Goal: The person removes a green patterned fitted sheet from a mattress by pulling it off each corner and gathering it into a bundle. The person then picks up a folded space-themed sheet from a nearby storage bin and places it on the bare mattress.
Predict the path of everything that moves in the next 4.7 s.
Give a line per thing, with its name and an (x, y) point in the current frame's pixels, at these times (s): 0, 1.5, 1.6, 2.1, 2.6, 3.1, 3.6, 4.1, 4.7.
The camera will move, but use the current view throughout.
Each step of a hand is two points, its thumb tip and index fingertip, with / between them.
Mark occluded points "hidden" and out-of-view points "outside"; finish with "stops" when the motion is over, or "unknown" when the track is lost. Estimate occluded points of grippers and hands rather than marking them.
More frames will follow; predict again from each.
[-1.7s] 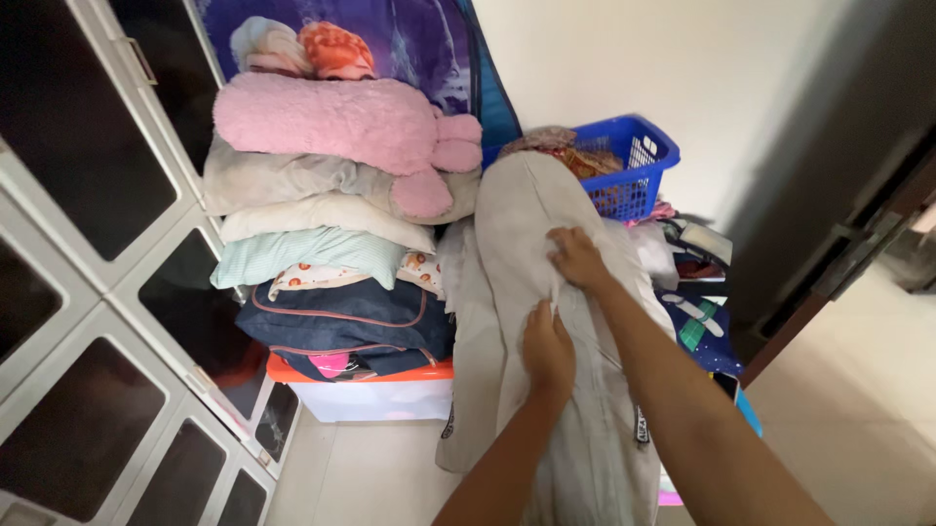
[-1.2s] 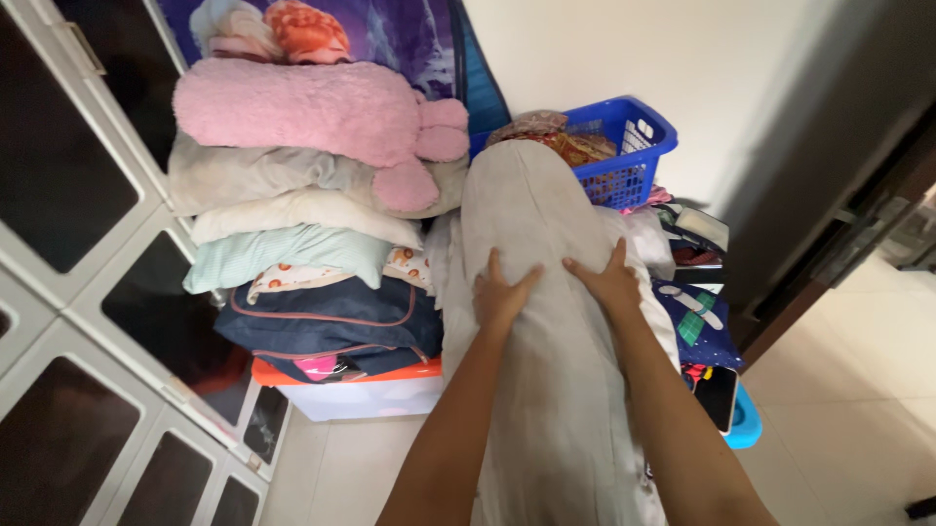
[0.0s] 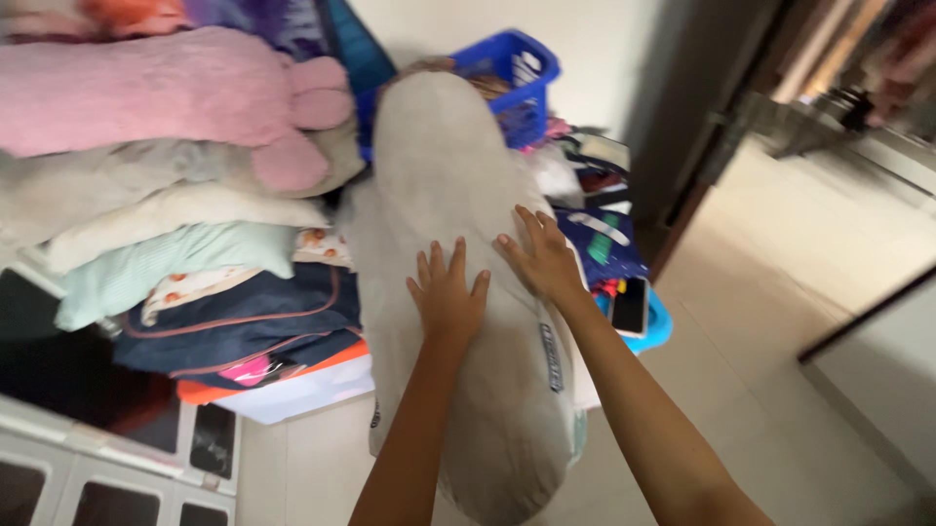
left hand: (487, 275)/(459, 238) outside outside outside outside outside outside outside outside
right hand: (503, 242)/(522, 208) outside outside outside outside outside outside outside outside

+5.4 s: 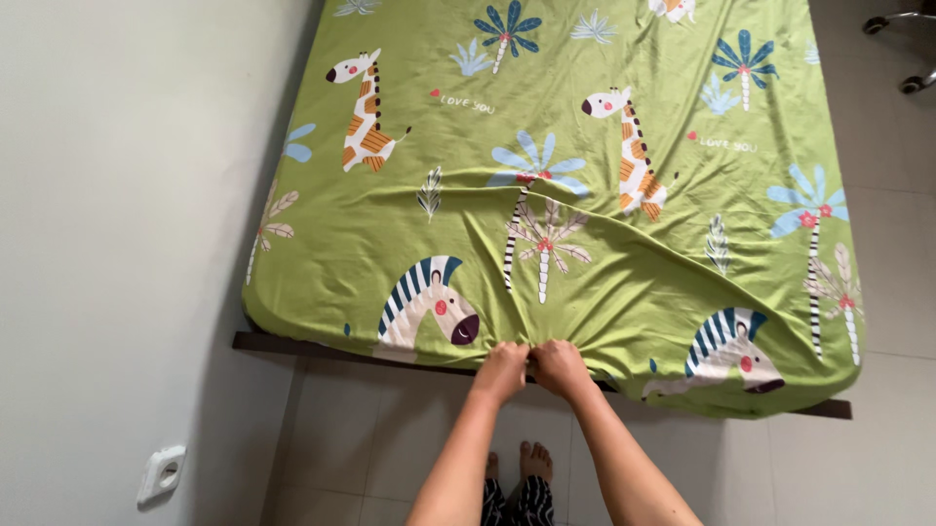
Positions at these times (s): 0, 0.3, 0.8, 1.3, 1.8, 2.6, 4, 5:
green animal-print fitted sheet: (556, 183) (551, 182) (557, 165) (560, 166) (542, 178) (531, 194) (548, 124) (594, 124)
left hand: (520, 364)/(522, 358) (519, 372)/(519, 364) (516, 371)/(514, 364) (509, 376)/(509, 365) (505, 357)/(501, 351) (610, 409)/(631, 360) (726, 395)/(758, 367) (706, 378)/(705, 366)
right hand: (531, 364)/(538, 362) (531, 373)/(530, 369) (535, 367)/(531, 368) (521, 382)/(528, 377) (543, 386)/(547, 378) (635, 373)/(639, 365) (713, 390)/(716, 381) (725, 382)/(727, 376)

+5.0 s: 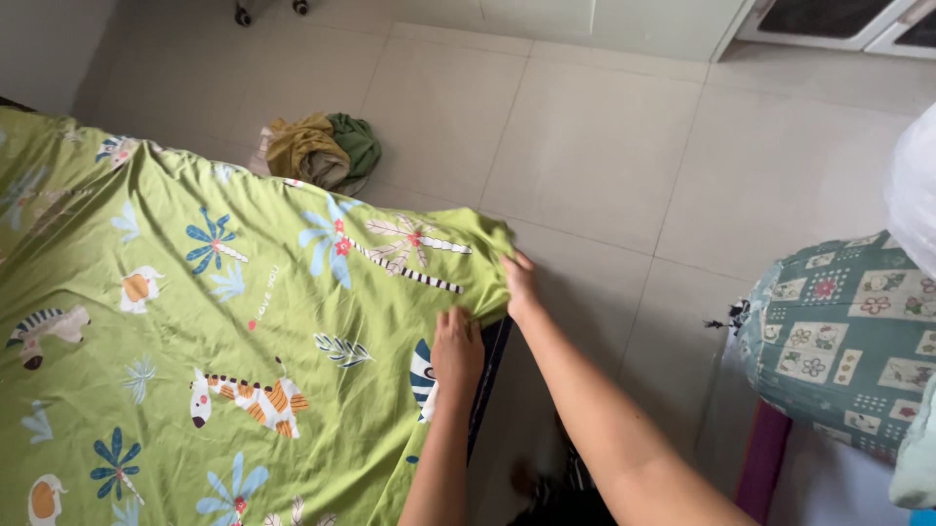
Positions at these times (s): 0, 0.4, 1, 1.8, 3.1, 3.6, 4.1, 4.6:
green animal-print fitted sheet: (219, 336) (226, 332) (246, 292) (264, 323) (173, 287) (195, 283) (208, 296) (200, 298)
left hand: (475, 321)/(467, 315) (451, 257)/(423, 258) (441, 283)/(444, 282) (476, 256)/(460, 279) (412, 201)/(396, 196) (347, 212)/(363, 218) (355, 233)/(358, 241) (337, 205)/(336, 219)
right hand: (503, 258)/(500, 251) (456, 311)/(445, 302) (493, 266)/(497, 274) (492, 285)/(486, 276) (388, 220)/(397, 231) (363, 206)/(354, 212) (358, 193)/(355, 198) (385, 214)/(389, 228)

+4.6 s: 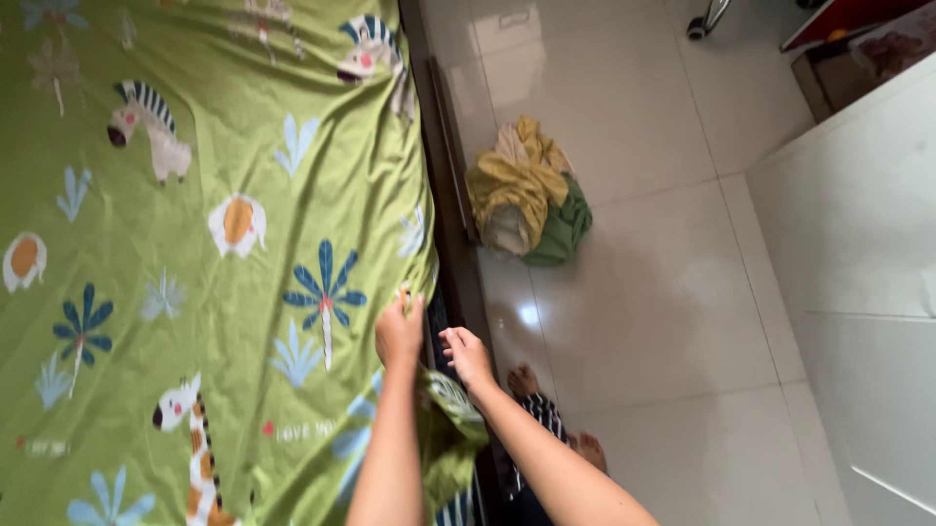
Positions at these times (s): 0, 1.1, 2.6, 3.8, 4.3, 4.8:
green animal-print fitted sheet: (212, 263) (208, 223) (214, 194) (242, 164) (240, 124) (247, 90)
left hand: (418, 299)/(406, 299) (391, 248)/(391, 249) (421, 245)/(422, 247) (430, 157)/(427, 169) (421, 117)/(423, 134) (429, 111)/(394, 83)
right hand: (450, 332)/(441, 338) (421, 233)/(414, 238) (436, 208)/(428, 218) (451, 161)/(438, 181) (435, 129)/(425, 136) (426, 91)/(418, 92)

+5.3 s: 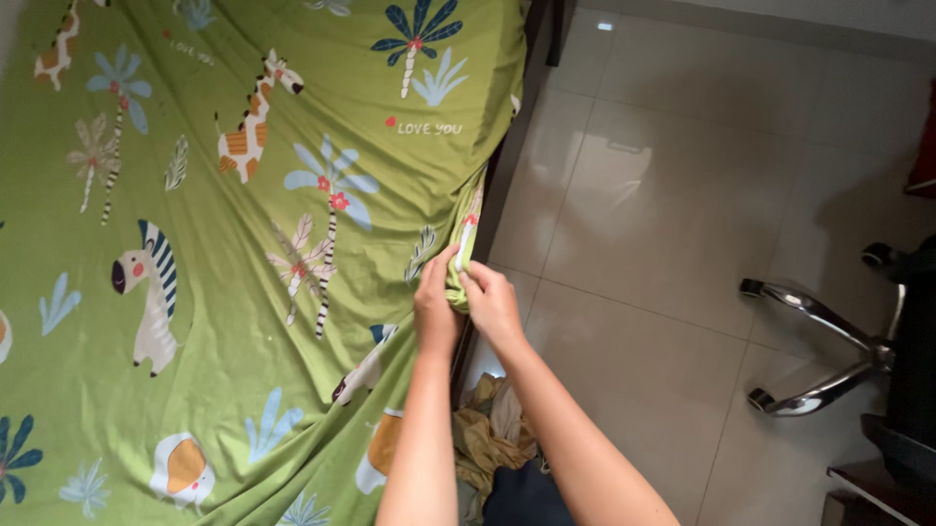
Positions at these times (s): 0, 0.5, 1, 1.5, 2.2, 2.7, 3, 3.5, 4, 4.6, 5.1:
green animal-print fitted sheet: (241, 256) (253, 203) (256, 180) (272, 171) (276, 163) (286, 160) (287, 155) (294, 153) (278, 163) (255, 150) (219, 161)
left hand: (459, 279)/(453, 247) (444, 260)/(432, 241) (426, 257)/(419, 242) (408, 231)/(398, 217) (471, 177)/(465, 178) (484, 184)/(480, 198) (481, 172)/(476, 188) (467, 171)/(460, 184) (423, 150)/(435, 162) (423, 165)/(434, 162) (433, 156)/(425, 160)
right hand: (462, 277)/(460, 269) (481, 244)/(475, 251) (491, 212)/(477, 224) (506, 189)/(499, 189) (467, 202)/(467, 204) (499, 218)/(489, 225) (505, 165)/(488, 187) (506, 161)/(501, 168) (445, 177)/(444, 172) (482, 151)/(478, 148) (433, 146)/(428, 111)

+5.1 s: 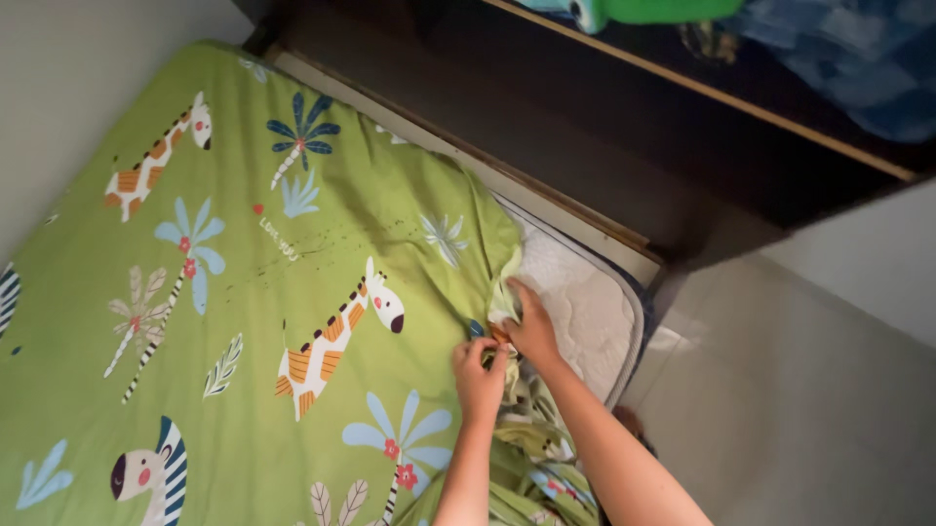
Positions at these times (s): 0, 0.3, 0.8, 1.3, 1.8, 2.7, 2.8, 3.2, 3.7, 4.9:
green animal-print fitted sheet: (249, 307) (253, 307) (271, 325) (222, 336) (179, 343) (194, 331) (194, 333) (198, 337) (188, 311) (196, 279)
left hand: (505, 347)/(494, 346) (500, 305)/(478, 296) (471, 267)/(457, 259) (432, 231)/(421, 241) (408, 255)/(410, 256) (326, 152)/(328, 163) (312, 146)/(314, 157) (317, 152)/(305, 157) (279, 144)/(254, 133) (334, 164)/(309, 151)
right hand: (507, 322)/(512, 281) (516, 337)/(517, 304) (518, 324)/(509, 315) (427, 197)/(437, 188) (381, 167)/(379, 170) (348, 199)/(337, 184) (368, 177)/(358, 175) (347, 151)/(341, 149) (323, 131)/(339, 122) (302, 113)/(277, 96)

